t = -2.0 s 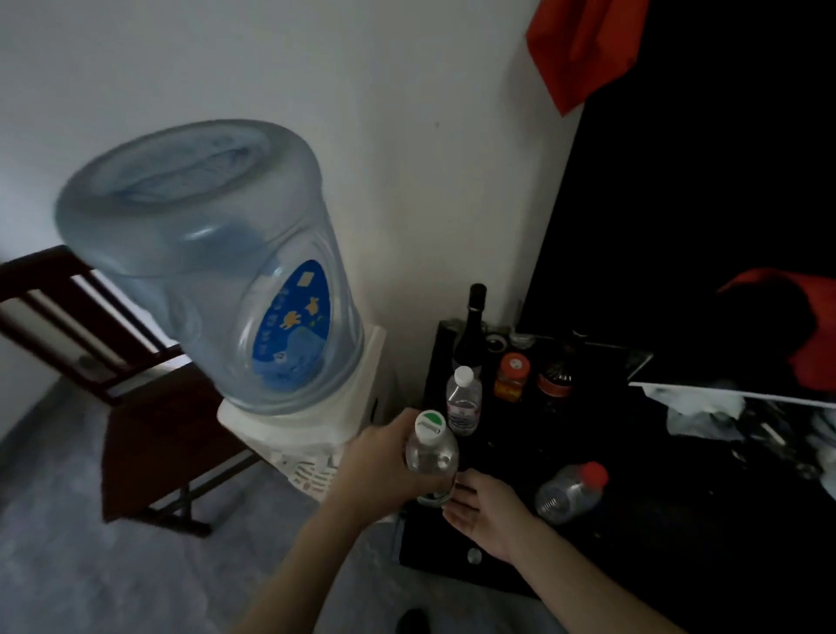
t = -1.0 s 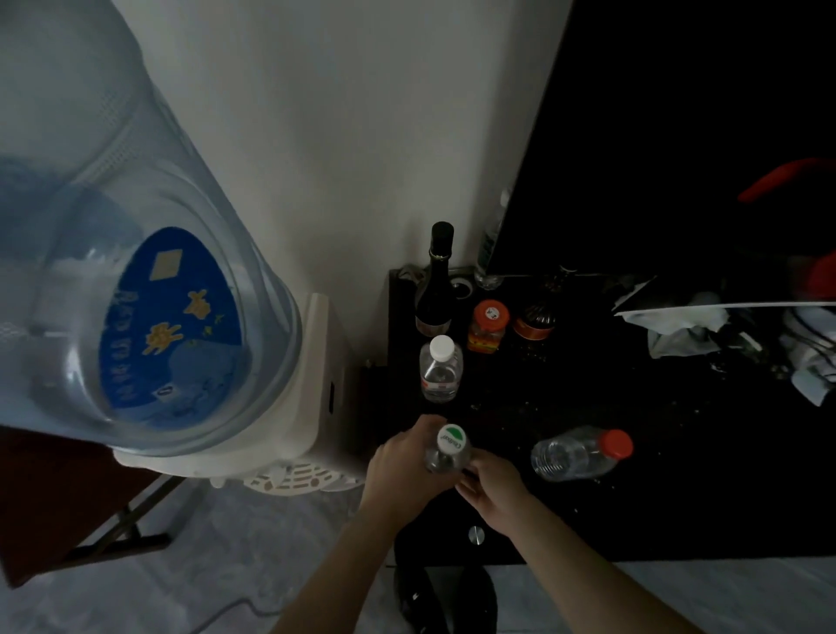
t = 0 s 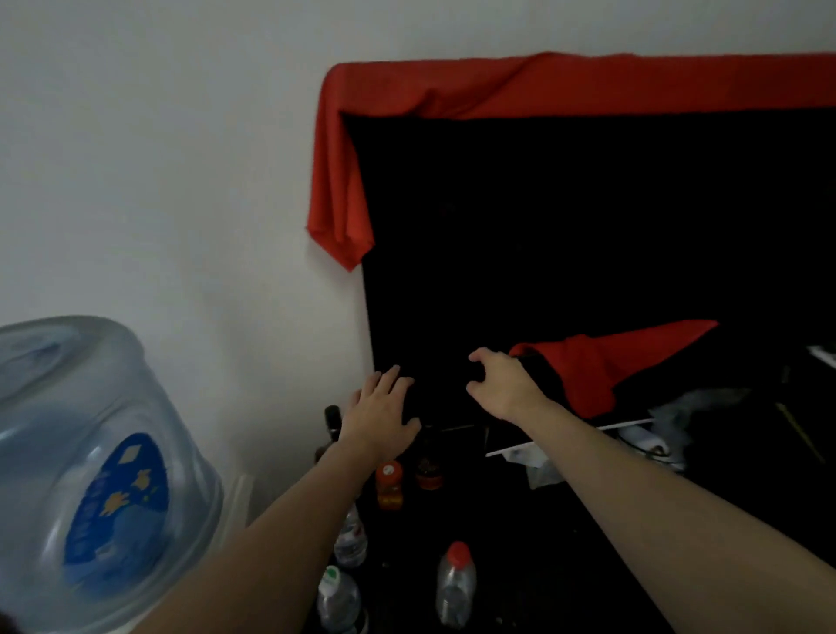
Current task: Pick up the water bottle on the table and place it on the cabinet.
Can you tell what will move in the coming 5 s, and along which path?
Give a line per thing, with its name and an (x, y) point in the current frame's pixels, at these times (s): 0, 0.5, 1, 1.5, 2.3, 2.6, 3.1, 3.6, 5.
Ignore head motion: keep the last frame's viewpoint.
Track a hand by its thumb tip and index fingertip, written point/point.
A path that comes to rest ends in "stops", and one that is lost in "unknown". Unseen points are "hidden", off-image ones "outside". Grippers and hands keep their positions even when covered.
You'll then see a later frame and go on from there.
left hand: (419, 418)/(411, 375) (589, 473)/(582, 398) outside unknown
right hand: (470, 380)/(471, 354) (651, 471)/(676, 409) outside unknown

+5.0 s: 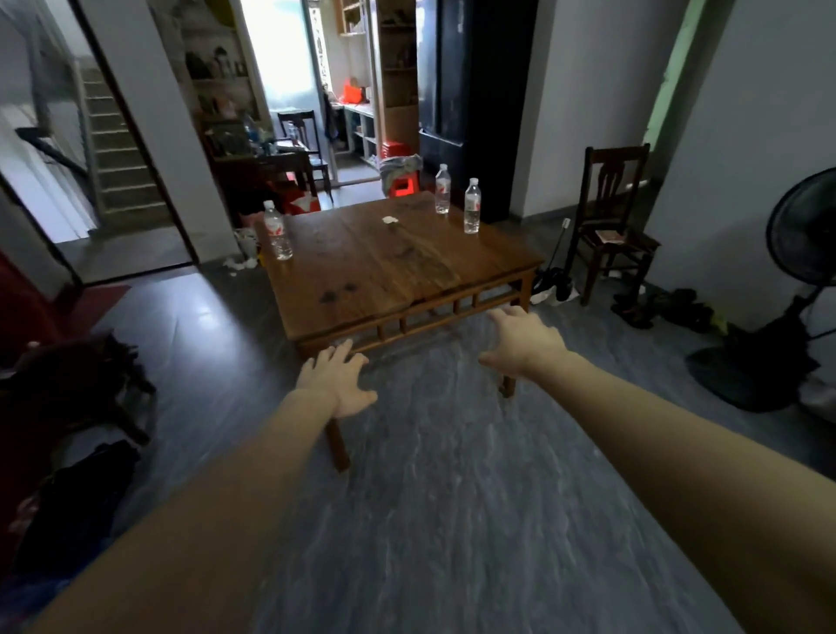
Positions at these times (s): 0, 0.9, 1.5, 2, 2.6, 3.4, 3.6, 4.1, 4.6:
water bottle with white cap and red label: (472, 207) (472, 207) (472, 207) (472, 207) (472, 207) (471, 168) (475, 158) (472, 154) (444, 155)
left hand: (377, 391)/(367, 357) (485, 251)/(479, 241) (467, 218)/(463, 211) (464, 211)/(459, 207) (472, 209)/(456, 207) (477, 171)/(465, 163) (480, 161)/(469, 154) (477, 157)/(465, 149) (450, 159)/(437, 150)
right hand: (476, 354)/(487, 313) (537, 238)/(543, 223) (504, 207)/(509, 192) (499, 207)/(503, 196) (488, 214)/(487, 206) (486, 209)/(484, 213) (487, 192)/(479, 198) (478, 180)/(470, 187) (451, 181)/(443, 186)

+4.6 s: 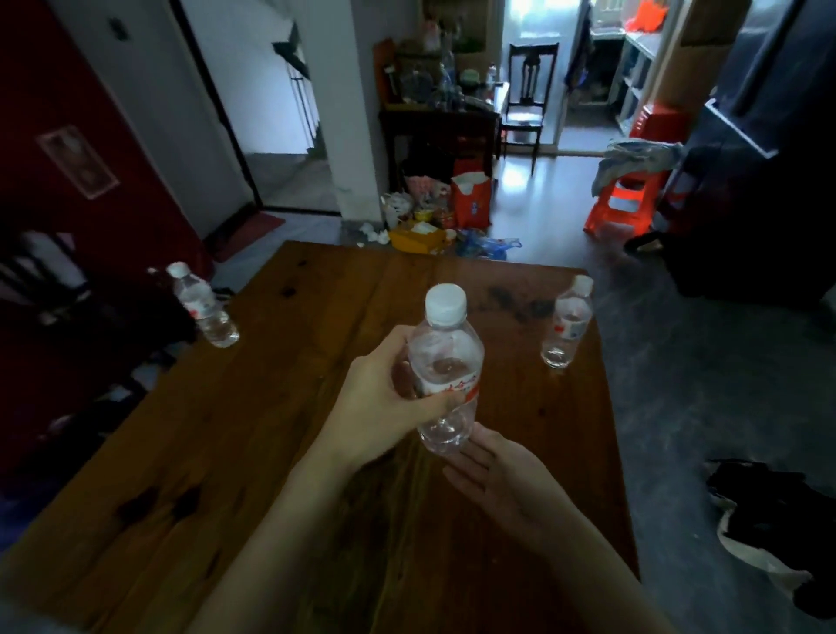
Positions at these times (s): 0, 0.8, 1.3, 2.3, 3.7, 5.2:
water bottle with white cap and red label: (445, 373) outside hidden hidden hidden hidden
left hand: (459, 395)/(441, 337) outside unknown
right hand: (471, 427)/(447, 422) outside unknown

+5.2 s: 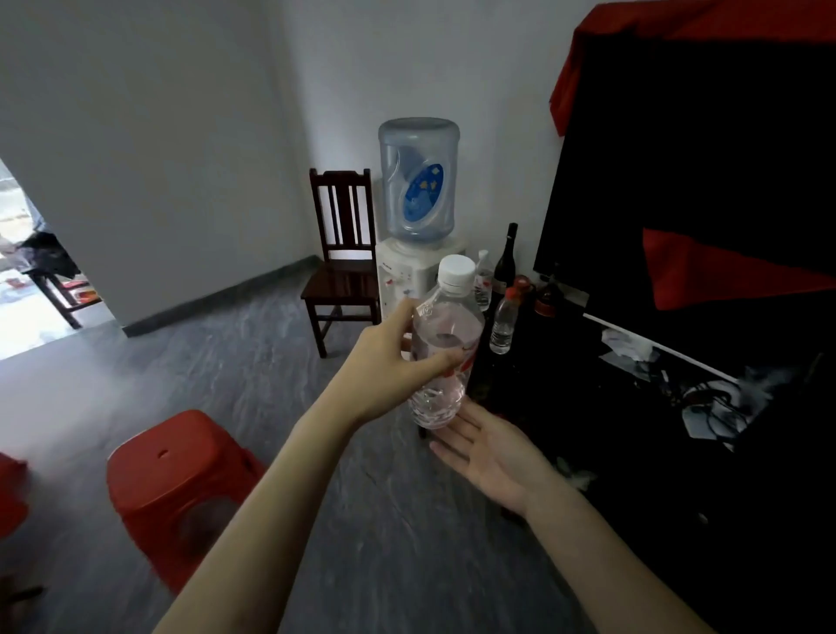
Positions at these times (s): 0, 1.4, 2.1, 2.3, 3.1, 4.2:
water bottle with white cap and red label: (444, 346) (523, 198) (567, 289) (563, 306) (562, 322) (559, 322)
left hand: (462, 351)/(443, 324) (527, 198)/(525, 186) (566, 282)/(572, 282) (564, 298)/(565, 301) (547, 314)/(568, 301) (562, 245)/(569, 221)
right hand: (453, 400)/(436, 396) (526, 230)/(519, 231) (570, 322)/(568, 327) (564, 334)/(564, 339) (575, 324)/(572, 324) (594, 258)/(619, 233)

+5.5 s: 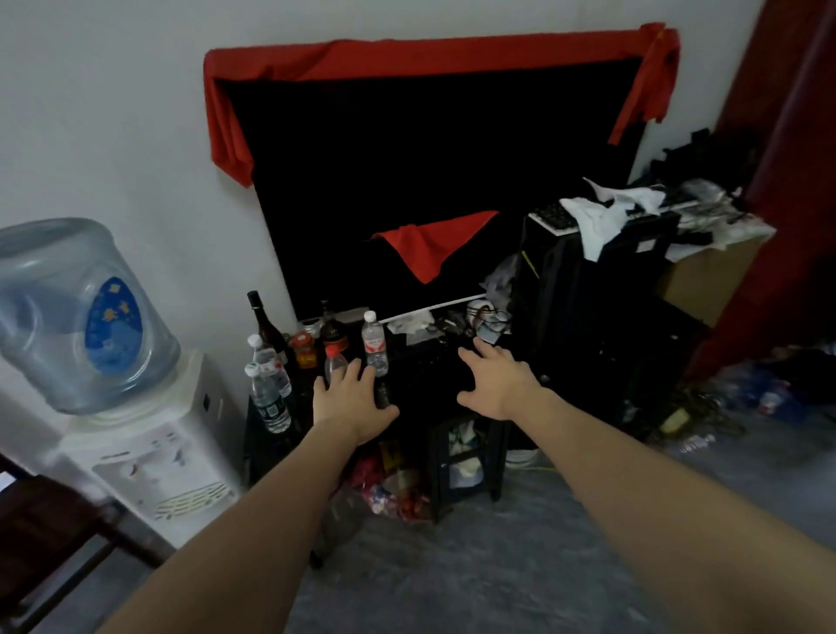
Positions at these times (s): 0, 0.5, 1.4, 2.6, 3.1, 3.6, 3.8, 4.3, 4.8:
left hand: (397, 404)/(373, 363) (618, 435)/(585, 376) unknown
right hand: (459, 394)/(461, 344) (709, 454)/(717, 389) unknown

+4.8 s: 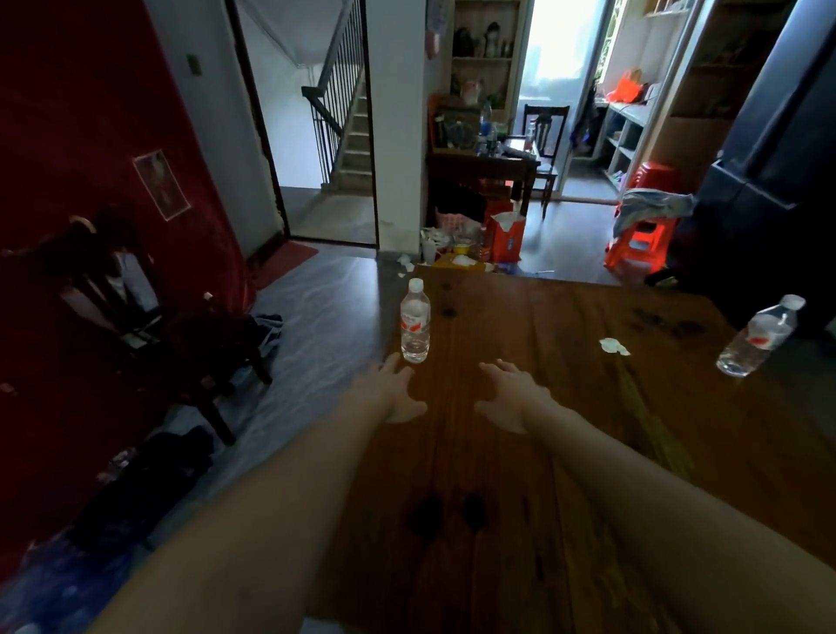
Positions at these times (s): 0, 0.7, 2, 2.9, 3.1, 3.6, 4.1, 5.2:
water bottle with white cap and red label: (415, 323) (415, 323) (414, 312) (422, 285) (413, 291) (258, 378) hidden hidden
left hand: (427, 403)/(412, 362) (420, 365)/(401, 348) (427, 318)/(409, 309) (426, 303)/(416, 270) (418, 310)/(404, 277) (279, 397)/(242, 369) unknown
right hand: (474, 404)/(480, 360) (458, 364)/(460, 337) (441, 357)/(447, 333) (445, 320)/(420, 334) (433, 326)/(407, 336) (304, 403)/(271, 431) outside unknown

